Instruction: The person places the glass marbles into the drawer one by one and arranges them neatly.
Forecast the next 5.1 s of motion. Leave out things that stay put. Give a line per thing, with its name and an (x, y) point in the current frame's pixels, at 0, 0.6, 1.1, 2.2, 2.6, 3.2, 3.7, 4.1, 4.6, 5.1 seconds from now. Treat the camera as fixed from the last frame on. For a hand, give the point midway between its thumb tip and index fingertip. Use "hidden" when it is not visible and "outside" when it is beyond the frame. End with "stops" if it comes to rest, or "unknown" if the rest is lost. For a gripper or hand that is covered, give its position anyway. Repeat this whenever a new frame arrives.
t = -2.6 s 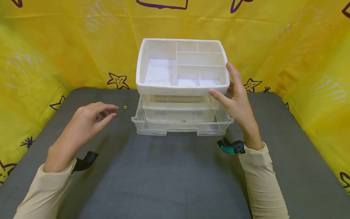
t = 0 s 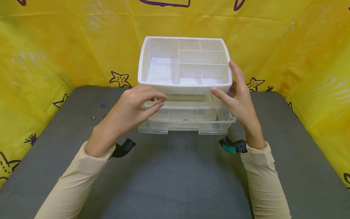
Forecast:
green glass marble: (162, 100) (166, 108) (168, 111) (183, 117) (188, 119) stops
left hand: (162, 103) (166, 109) (168, 112) (167, 115) (166, 106) (149, 98) (137, 97) (130, 98) (130, 102) (127, 105)

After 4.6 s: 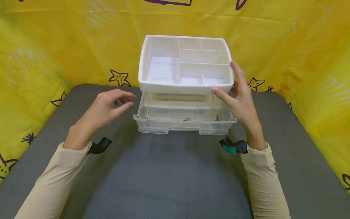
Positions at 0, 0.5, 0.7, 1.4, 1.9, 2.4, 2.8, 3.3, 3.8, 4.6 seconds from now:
left hand: (130, 102) (127, 104) (126, 105) (121, 109) (120, 111) (119, 112) (118, 112) (117, 114) (119, 119) (119, 113)

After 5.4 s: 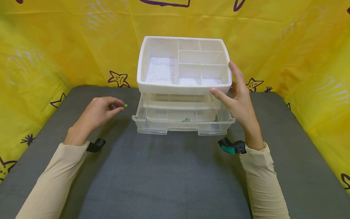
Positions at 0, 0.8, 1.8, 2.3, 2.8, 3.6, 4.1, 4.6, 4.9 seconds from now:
red glass marble: hidden (122, 101) (124, 92) (127, 91) (136, 90) (155, 95) (164, 99) (170, 102) (171, 105)
left hand: (120, 108) (124, 103) (123, 95) (126, 93) (135, 93) (154, 98) (164, 101) (172, 104) (172, 107)

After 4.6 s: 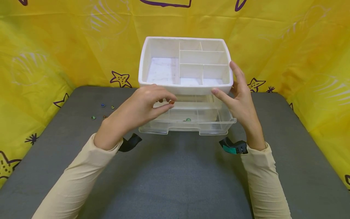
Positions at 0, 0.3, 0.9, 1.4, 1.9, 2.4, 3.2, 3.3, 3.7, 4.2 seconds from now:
red glass marble: (171, 102) (172, 105) (173, 109) (173, 112) (173, 113) (184, 121) stops
left hand: (173, 104) (173, 107) (174, 112) (173, 115) (173, 116) (172, 109) (154, 95) (151, 93) (144, 93) (136, 95)

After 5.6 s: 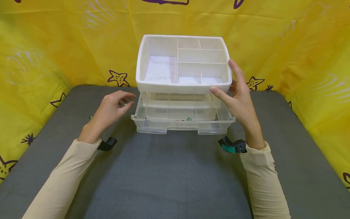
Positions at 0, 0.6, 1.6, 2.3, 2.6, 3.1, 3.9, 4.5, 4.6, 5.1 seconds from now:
yellow glass marble: hidden (126, 105) (126, 105) (126, 106) hidden hidden (123, 96) (121, 87) (121, 86) (122, 82)
left hand: (131, 100) (128, 103) (124, 105) (124, 107) (124, 109) (123, 110) (121, 98) (120, 90) (120, 88) (121, 83)

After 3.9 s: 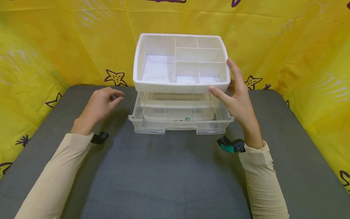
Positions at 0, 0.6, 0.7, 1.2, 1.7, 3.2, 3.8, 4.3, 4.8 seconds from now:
yellow glass marble: (120, 96) (118, 87) (118, 86) (118, 82) (121, 80) (149, 95) (154, 98) (162, 102) (162, 106)
left hand: (119, 98) (117, 89) (117, 88) (118, 82) (120, 80) (149, 97) (154, 99) (162, 104) (163, 109)

